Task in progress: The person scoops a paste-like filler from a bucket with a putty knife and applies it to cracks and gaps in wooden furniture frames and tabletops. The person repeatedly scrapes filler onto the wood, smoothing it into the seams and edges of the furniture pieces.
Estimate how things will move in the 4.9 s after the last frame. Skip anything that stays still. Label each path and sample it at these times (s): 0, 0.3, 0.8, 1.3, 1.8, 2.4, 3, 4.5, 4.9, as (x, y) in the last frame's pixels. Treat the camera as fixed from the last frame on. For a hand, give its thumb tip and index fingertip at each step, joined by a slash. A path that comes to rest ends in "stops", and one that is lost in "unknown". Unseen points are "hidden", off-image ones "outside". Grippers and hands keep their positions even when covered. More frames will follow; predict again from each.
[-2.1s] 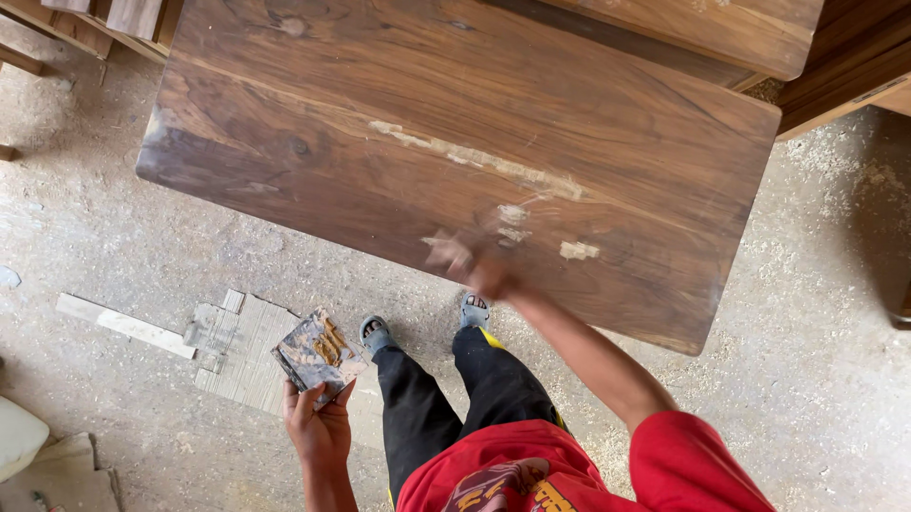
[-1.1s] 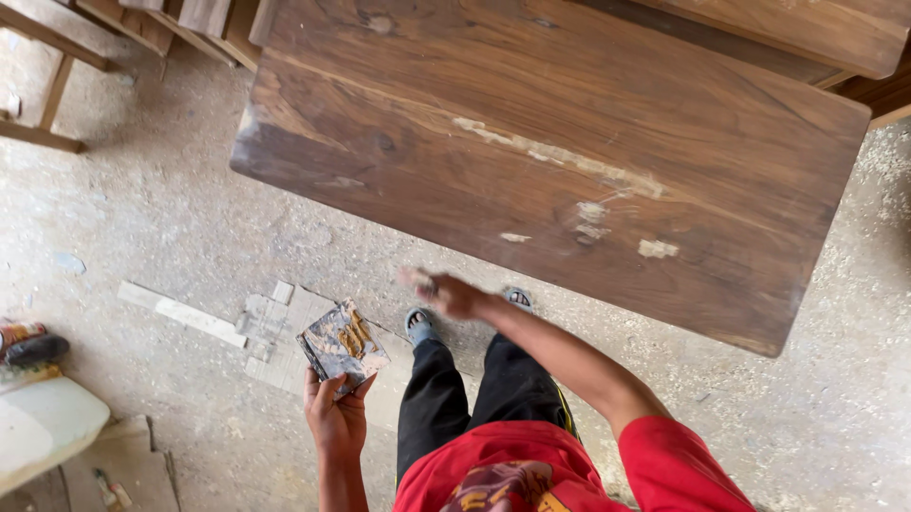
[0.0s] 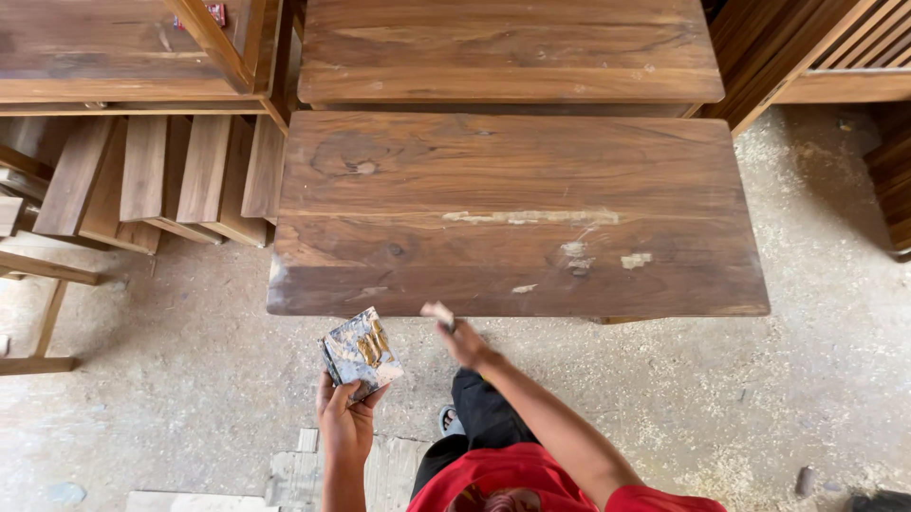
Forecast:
square scraper plate smeared with filler: (362, 354) (331, 354) (278, 364) (251, 338) (242, 339) (232, 335) (288, 344) (298, 311) (303, 312)
small dark putty scraper: (444, 319) (433, 325) (360, 311) (340, 348) (340, 329) (359, 330) (329, 365) (328, 359) (348, 366)
left hand: (354, 372)/(343, 343) (326, 368)/(312, 340) (276, 374)/(262, 351) (245, 352)/(236, 329) (233, 354)/(226, 332) (225, 349)/(218, 325) (272, 358)/(278, 332) (287, 318)/(296, 298) (294, 316)/(304, 300)
right hand: (416, 308)/(405, 292) (409, 311)/(393, 309) (334, 303)/(322, 283) (316, 339)/(311, 313) (320, 317)/(327, 290) (336, 316)/(347, 290) (326, 366)/(323, 360) (317, 352)/(338, 349) (333, 358)/(356, 357)

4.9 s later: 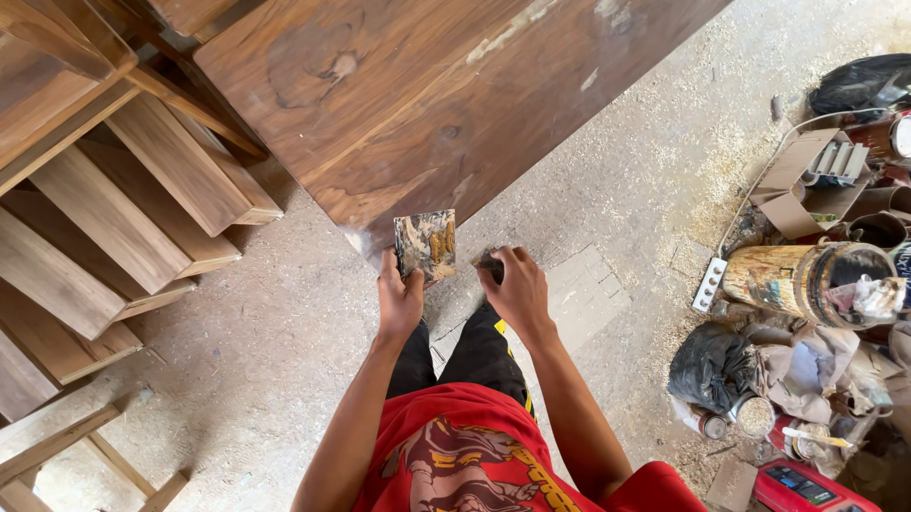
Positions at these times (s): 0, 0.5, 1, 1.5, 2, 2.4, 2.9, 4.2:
square scraper plate smeared with filler: (426, 246) (425, 253) (422, 267) (418, 280) (394, 291) (356, 302) (339, 312) (394, 286)
small dark putty scraper: (488, 265) (488, 257) (477, 265) (465, 278) (483, 286) (530, 183) (465, 231) (542, 168)
left hand: (422, 256)/(415, 236) (420, 263)/(416, 238) (414, 276)/(414, 245) (411, 290)/(413, 261) (388, 306)/(385, 280) (350, 326)/(342, 295) (334, 339)/(327, 309) (388, 310)/(381, 282)
right hand: (471, 268)/(486, 253) (469, 265)/(483, 242) (468, 282)/(463, 254) (458, 295)/(459, 273) (473, 281)/(461, 273) (529, 174)/(534, 153) (457, 232)/(456, 210) (536, 168)/(560, 132)

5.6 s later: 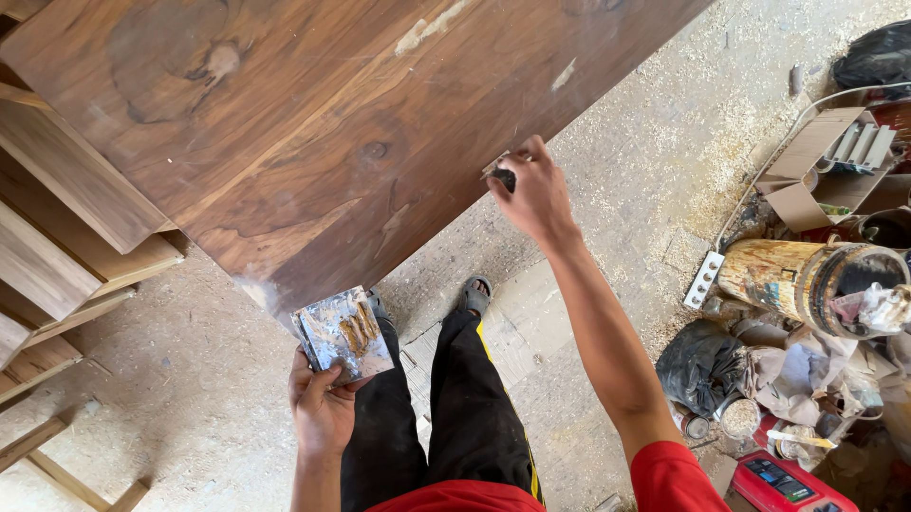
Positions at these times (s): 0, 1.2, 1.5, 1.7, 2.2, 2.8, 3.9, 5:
square scraper plate smeared with filler: (343, 337) (337, 333) (341, 330) (341, 330) (344, 330) (339, 331) (332, 325) (315, 330)
small dark putty scraper: (500, 174) (499, 178) (518, 180) (506, 164) (503, 168) stops
left hand: (335, 368)/(328, 332) (329, 365)/(323, 330) (331, 360)/(325, 327) (333, 362)/(327, 328) (335, 362)/(327, 327) (332, 361)/(325, 328) (325, 357)/(316, 319) (304, 363)/(297, 326)

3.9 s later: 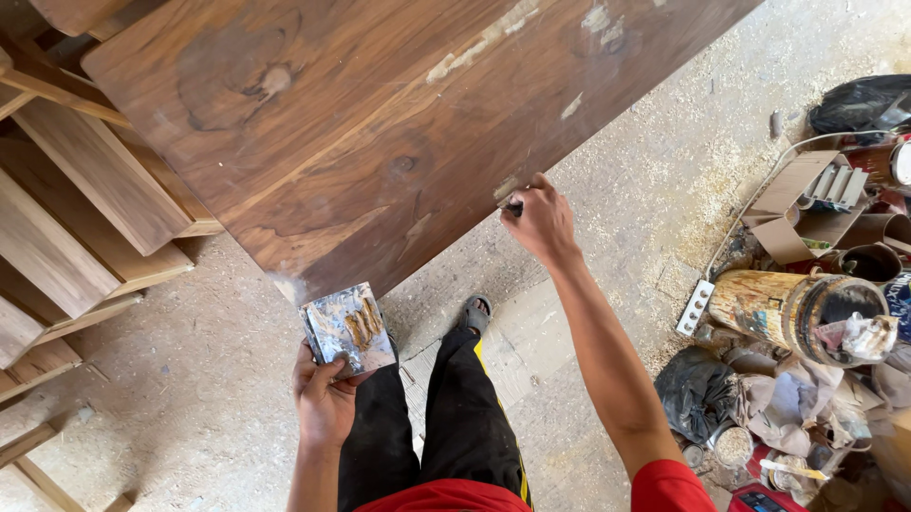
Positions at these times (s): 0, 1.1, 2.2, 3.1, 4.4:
square scraper plate smeared with filler: (347, 331) (332, 336) (357, 366) (341, 436) (371, 397)
small dark putty scraper: (510, 202) (512, 197) (495, 239) (493, 273) (509, 241)
left hand: (339, 362)/(332, 326) (320, 366)/(315, 331) (359, 396)/(334, 365) (355, 467)/(320, 445) (386, 427)/(352, 401)
right hand: (506, 215)/(513, 204) (503, 204)/(512, 192) (490, 262)/(462, 172) (486, 303)/(443, 216) (490, 270)/(475, 180)

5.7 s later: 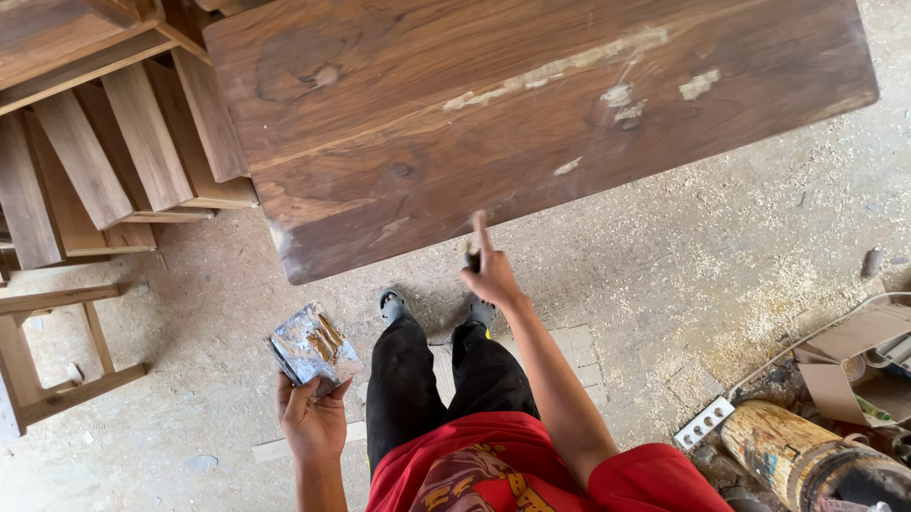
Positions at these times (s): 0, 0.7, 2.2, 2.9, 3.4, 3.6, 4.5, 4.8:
square scraper plate smeared with filler: (313, 350) (207, 347) (168, 301) (373, 246) (290, 194) (274, 183) (275, 181) (269, 168)
small dark putty scraper: (471, 259) (347, 310) (274, 311) (428, 267) (361, 35) (322, 39) (313, 36) (295, 39)
left hand: (312, 376)/(298, 346) (202, 370)/(193, 342) (159, 319)/(158, 290) (363, 268)/(363, 240) (287, 216)/(275, 189) (270, 202)/(259, 178) (274, 201)/(259, 182) (268, 186)/(251, 166)
right hand: (448, 275)/(460, 202) (348, 315)/(327, 242) (242, 325)/(256, 264) (395, 259)/(399, 248) (335, 30)/outside (296, 36)/outside (294, 40)/outside (269, 54)/outside

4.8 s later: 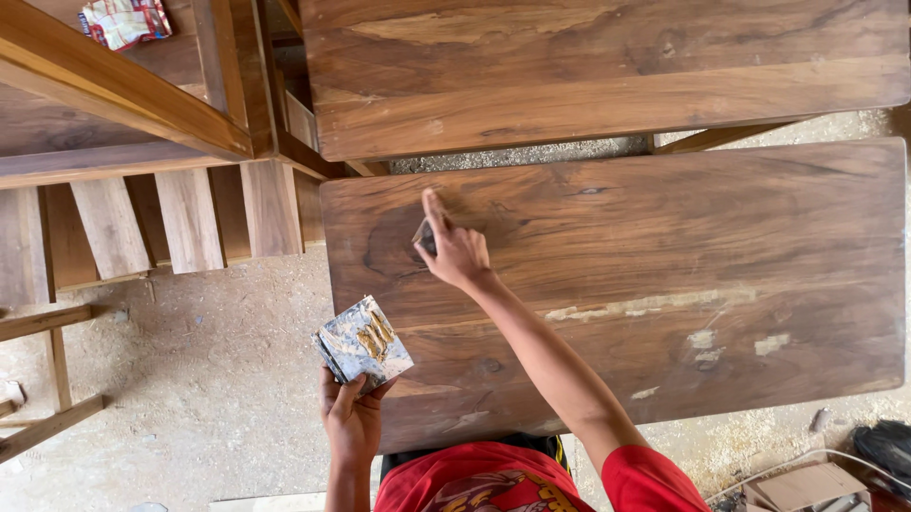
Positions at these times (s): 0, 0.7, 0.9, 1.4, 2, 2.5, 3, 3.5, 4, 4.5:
square scraper plate smeared with filler: (363, 346) (338, 354) (335, 351) (363, 339) (399, 323) (458, 320) (492, 308) (526, 308) (520, 306) (531, 302)
small dark putty scraper: (426, 235) (340, 241) (384, 229) (574, 191) (536, 205) (554, 213) (612, 268) (590, 303) (599, 289) (589, 284)
left hand: (362, 372)/(343, 338) (339, 380)/(317, 346) (334, 377)/(315, 344) (359, 365)/(344, 330) (397, 348)/(386, 324) (459, 348)/(445, 324) (497, 334)/(475, 310) (520, 333)/(506, 305) (515, 331)/(502, 301) (524, 328)/(511, 299)
right hand: (392, 237)/(409, 157) (324, 249)/(301, 170) (360, 232)/(347, 161) (547, 174)/(598, 117) (516, 191)/(556, 130) (531, 206)/(565, 146) (624, 231)/(575, 254) (580, 331)/(579, 298) (588, 319)/(587, 288) (579, 313)/(578, 285)

